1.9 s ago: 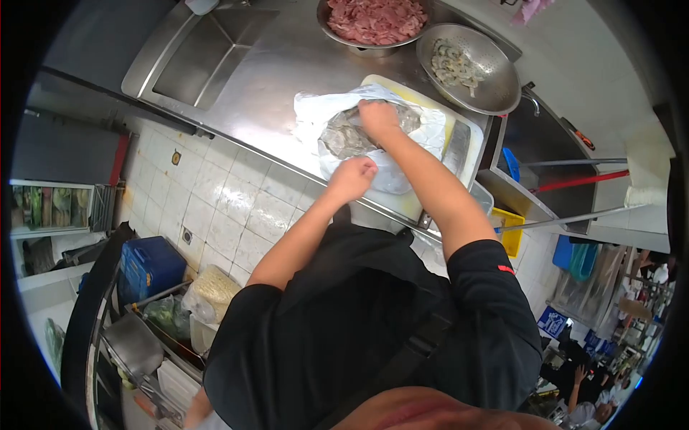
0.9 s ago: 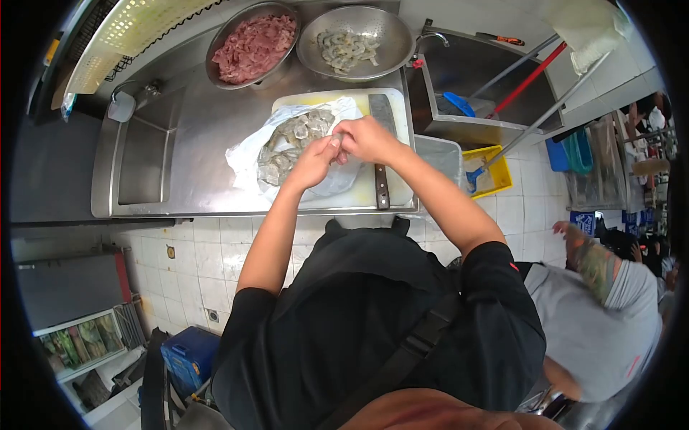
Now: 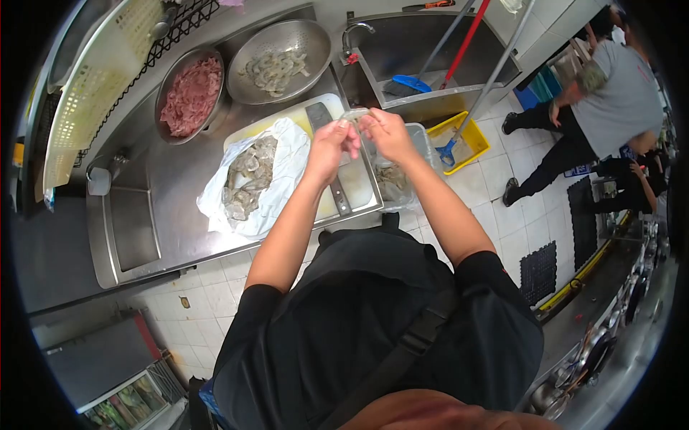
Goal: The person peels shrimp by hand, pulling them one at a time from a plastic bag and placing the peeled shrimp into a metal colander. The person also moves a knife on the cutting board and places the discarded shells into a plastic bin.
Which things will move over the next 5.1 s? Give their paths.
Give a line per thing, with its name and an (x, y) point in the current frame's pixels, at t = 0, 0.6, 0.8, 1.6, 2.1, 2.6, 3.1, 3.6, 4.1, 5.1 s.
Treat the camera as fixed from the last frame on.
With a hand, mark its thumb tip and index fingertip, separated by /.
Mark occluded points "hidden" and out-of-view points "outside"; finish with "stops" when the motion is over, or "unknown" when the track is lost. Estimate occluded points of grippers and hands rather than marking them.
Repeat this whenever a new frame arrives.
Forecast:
raw grey shrimp: (354, 115) (408, 117) (358, 82) hidden hidden hidden hidden hidden hidden hidden
raw grey shrimp: hidden hidden hidden (221, 186) (266, 169) (274, 165) (304, 134) (366, 116) (409, 127) hidden
left hand: (344, 120)/(354, 135) (400, 139)/(391, 147) (387, 152)/(375, 147) (224, 197)/(214, 192) (268, 166)/(278, 176) (273, 163)/(282, 171) (291, 134)/(302, 144) (355, 117)/(364, 129) (389, 154)/(382, 154) (232, 208)/(235, 208)
right hand: (362, 122)/(364, 126) (413, 115)/(415, 112) (373, 83)/(367, 80) (233, 180)/(231, 178) (268, 170)/(262, 163) (278, 162)/(274, 160) (307, 143)/(305, 136) (380, 127)/(379, 128) (408, 124)/(412, 125) (244, 182)/(240, 172)

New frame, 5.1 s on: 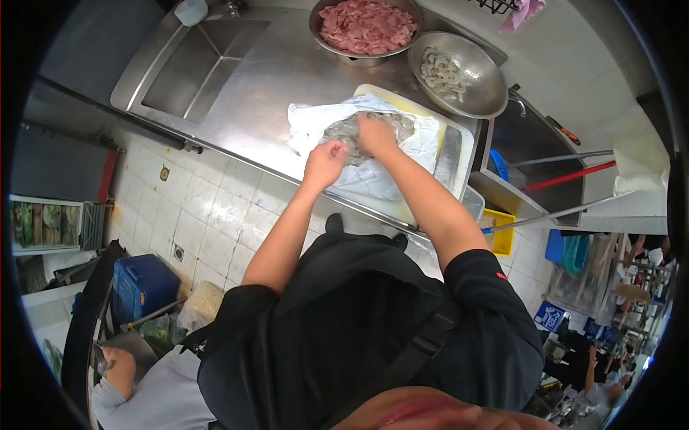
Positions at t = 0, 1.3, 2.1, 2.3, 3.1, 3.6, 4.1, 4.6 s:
raw grey shrimp: hidden (421, 164) (451, 171) (458, 174) (496, 172) (504, 197) (506, 119) hidden
left hand: (345, 149)/(343, 150) (416, 164)/(414, 173) (447, 169)/(445, 175) (456, 177)/(454, 179) (485, 173)/(482, 185) (503, 194)/(497, 204) (471, 200)/(469, 190) (337, 175)/(338, 176)
right hand: (364, 136)/(367, 124) (428, 169)/(426, 160) (457, 169)/(452, 163) (461, 165)/(456, 165) (503, 175)/(492, 179) (508, 197)/(500, 193) (525, 147)/(517, 137) (364, 145)/(365, 137)

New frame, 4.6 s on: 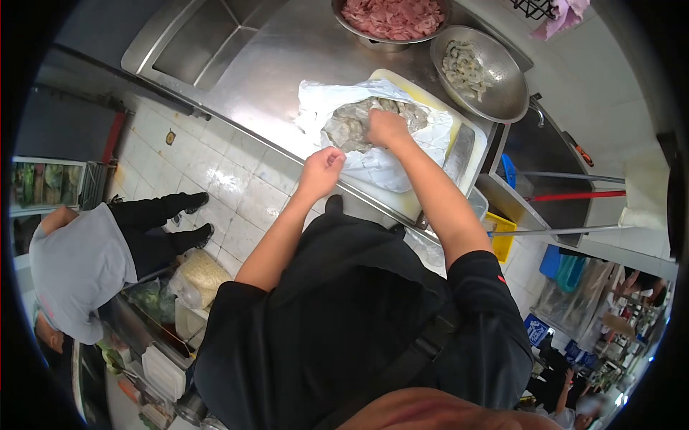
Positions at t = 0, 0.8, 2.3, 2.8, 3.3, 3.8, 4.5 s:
raw grey shrimp: hidden (443, 147) (519, 202) (510, 209) (530, 145) hidden hidden
left hand: (341, 159)/(342, 160) (442, 147)/(437, 158) (513, 197)/(507, 207) (515, 209)/(508, 217) (483, 212)/(487, 189) (371, 90)/(367, 89) (354, 112)/(358, 104)
right hand: (374, 132)/(375, 123) (446, 155)/(446, 144) (517, 205)/(518, 206) (500, 216)/(505, 207) (541, 165)/(536, 154) (408, 104)/(409, 101) (375, 172)/(374, 165)

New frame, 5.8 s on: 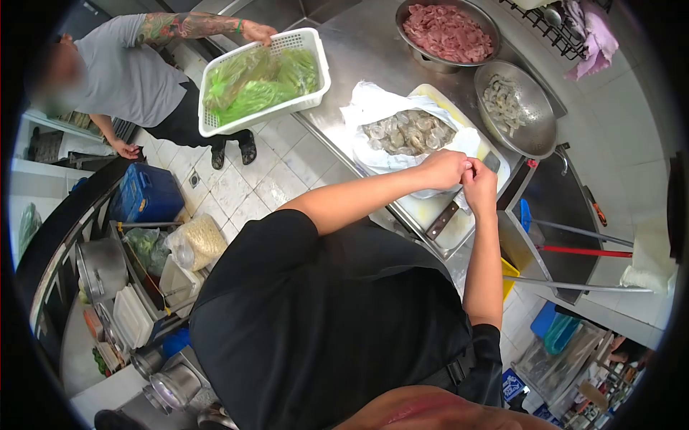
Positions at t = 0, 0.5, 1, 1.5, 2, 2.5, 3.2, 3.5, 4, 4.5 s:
raw grey shrimp: (468, 166) (490, 168) (522, 202) (516, 225) (515, 214) hidden hidden hidden hidden hidden
raw grey shrimp: hidden hidden hidden hidden hidden hidden (453, 143) (465, 163) (472, 171) (508, 186)
left hand: (467, 163)/(460, 168) (486, 158)/(482, 172) (517, 196)/(512, 210) (515, 223)/(507, 232) (506, 202)/(497, 205) (442, 195)/(437, 194) (447, 135)/(445, 143) (463, 159)/(456, 168) (472, 165)/(466, 171) (503, 178)/(497, 187)
right hand: (468, 166)/(464, 163) (491, 174)/(493, 164) (522, 205)/(515, 207) (524, 225)/(517, 221) (526, 217)/(523, 217) (421, 129)/(423, 127) (464, 152)/(462, 150) (469, 165)/(469, 157) (478, 169)/(473, 162) (503, 190)/(505, 189)

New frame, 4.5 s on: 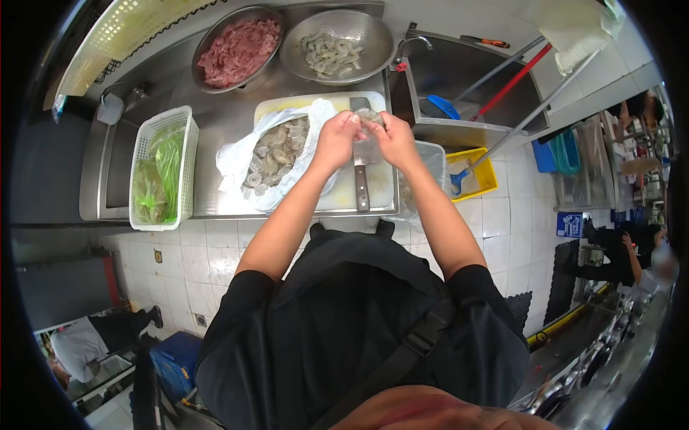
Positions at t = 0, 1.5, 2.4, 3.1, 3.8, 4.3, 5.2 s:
raw grey shrimp: hidden hidden (352, 127) (338, 132) (403, 123) (436, 121) hidden
left hand: (357, 117)/(361, 128) (282, 198)/(283, 193) (345, 130)/(350, 141) (326, 129)/(330, 140) (393, 121)/(397, 132) (412, 153)/(401, 150) (264, 155)/(260, 152)
right hand: (368, 124)/(372, 120) (270, 171)/(269, 164) (361, 131)/(352, 121) (336, 131)/(331, 129) (412, 131)/(415, 132) (432, 119)/(436, 116) (271, 148)/(270, 142)

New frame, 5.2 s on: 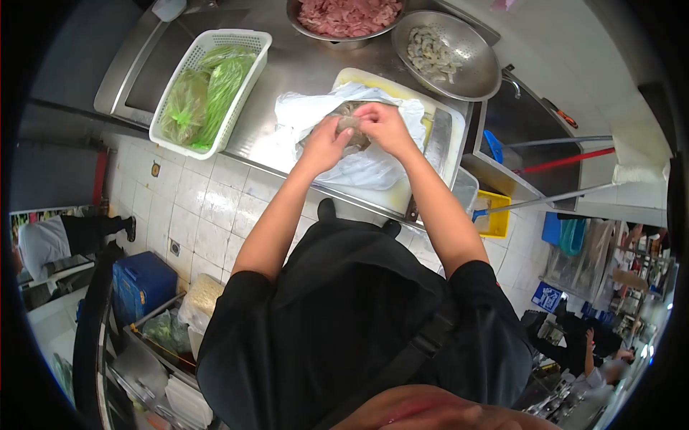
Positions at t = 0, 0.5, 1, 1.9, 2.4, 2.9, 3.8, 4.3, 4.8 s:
raw grey shrimp: (349, 124) (425, 153) (449, 167) (488, 165) (505, 180) (500, 176) hidden hidden hidden
left hand: (349, 129)/(344, 122) (425, 151)/(418, 160) (451, 163)/(447, 170) (481, 159)/(479, 173) (497, 170)/(495, 183) (493, 165)/(495, 179) (475, 193)/(470, 176) (354, 124)/(356, 111) (369, 112)/(367, 105)
right hand: (360, 125)/(358, 118) (428, 157)/(425, 148) (454, 159)/(452, 155) (488, 164)/(490, 160) (509, 186)/(499, 183) (530, 193)/(517, 192) (477, 114)/(473, 100) (425, 118)/(422, 108) (449, 91)/(448, 78)

